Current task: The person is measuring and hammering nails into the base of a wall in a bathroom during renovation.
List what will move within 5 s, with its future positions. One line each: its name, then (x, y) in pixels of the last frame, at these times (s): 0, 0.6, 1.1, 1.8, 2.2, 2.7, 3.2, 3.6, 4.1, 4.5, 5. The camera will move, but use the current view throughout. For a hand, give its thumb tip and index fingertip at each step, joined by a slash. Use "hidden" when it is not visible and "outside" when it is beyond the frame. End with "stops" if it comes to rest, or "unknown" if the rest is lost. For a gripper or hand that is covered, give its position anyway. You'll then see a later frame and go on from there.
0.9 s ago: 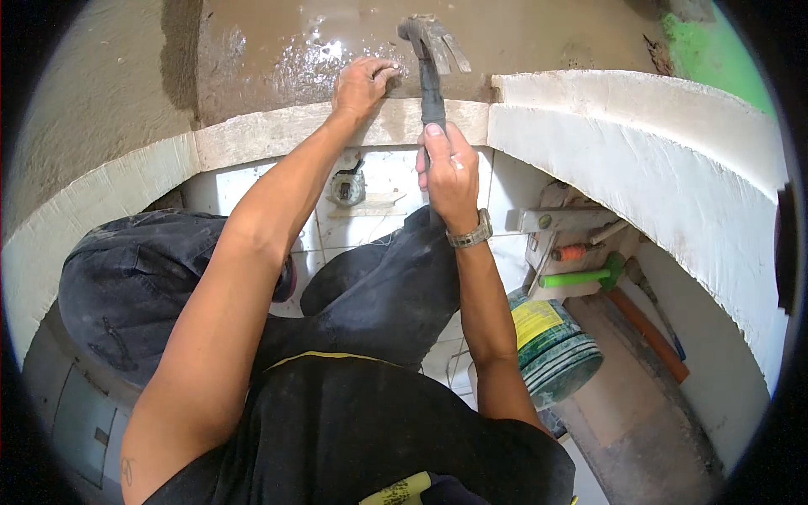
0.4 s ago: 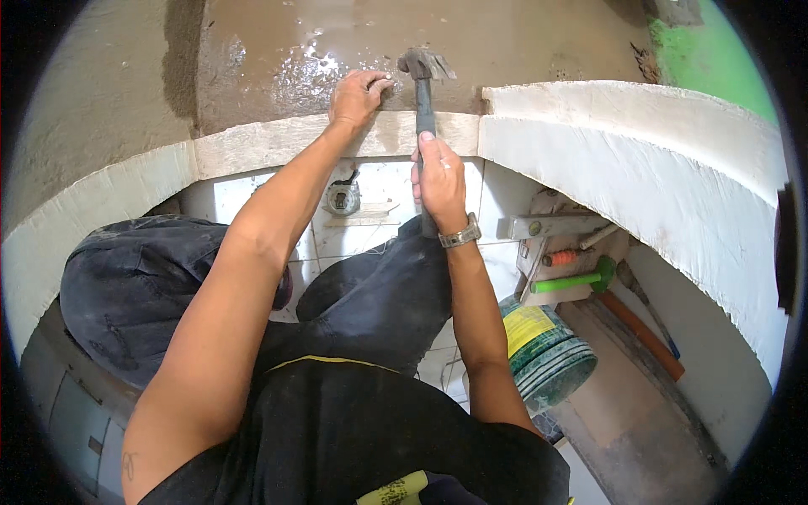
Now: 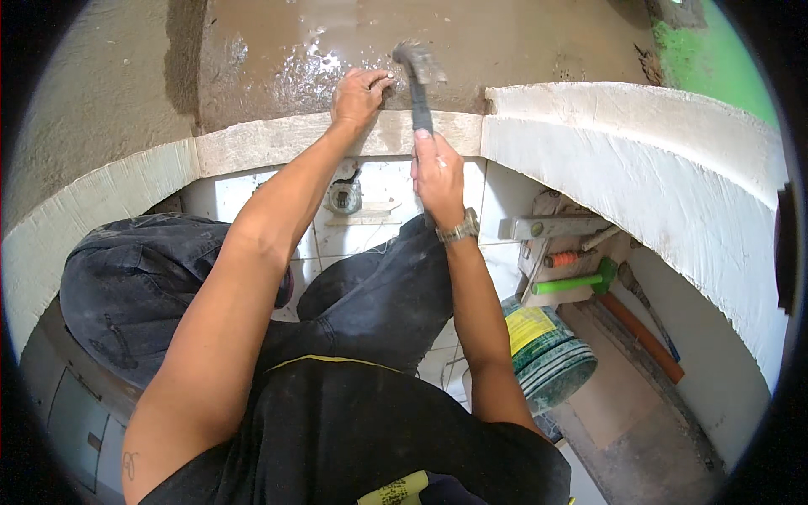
claw hammer with dark grip: (419, 104) (416, 115) (417, 111) (491, 99) (427, 100) (418, 109) (422, 116) (418, 114) (474, 100) (435, 104) (429, 102)
right hand: (419, 128)/(416, 153) (416, 132)/(417, 159) (413, 129)/(419, 146) (432, 140)/(427, 154) (422, 133)/(421, 159) (412, 134)/(414, 158) (415, 134)/(421, 148) (418, 142)/(420, 155) (446, 144)/(431, 162) (429, 135)/(424, 163) (426, 138)/(420, 165)

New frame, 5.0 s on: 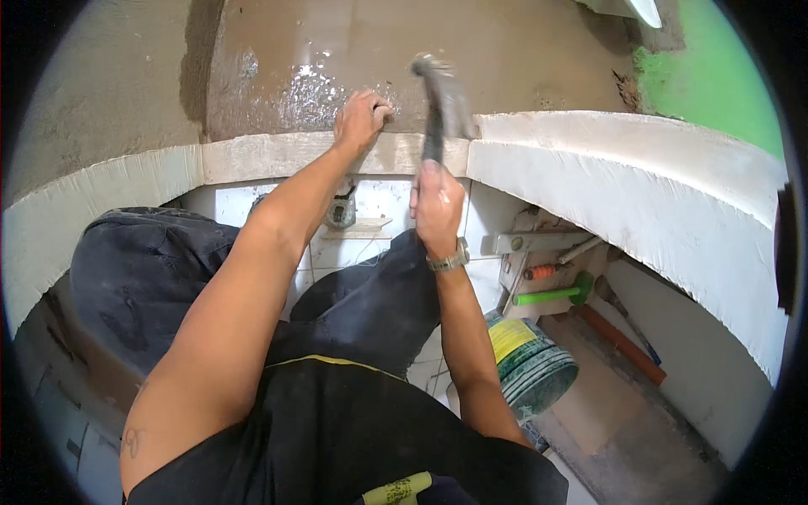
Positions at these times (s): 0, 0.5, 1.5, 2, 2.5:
claw hammer with dark grip: (434, 129) (446, 131) (463, 260) (452, 301) (465, 284)
right hand: (430, 161)/(422, 184) (432, 164)/(419, 190) (464, 275)/(444, 299) (455, 311)/(433, 328) (452, 296)/(446, 306)

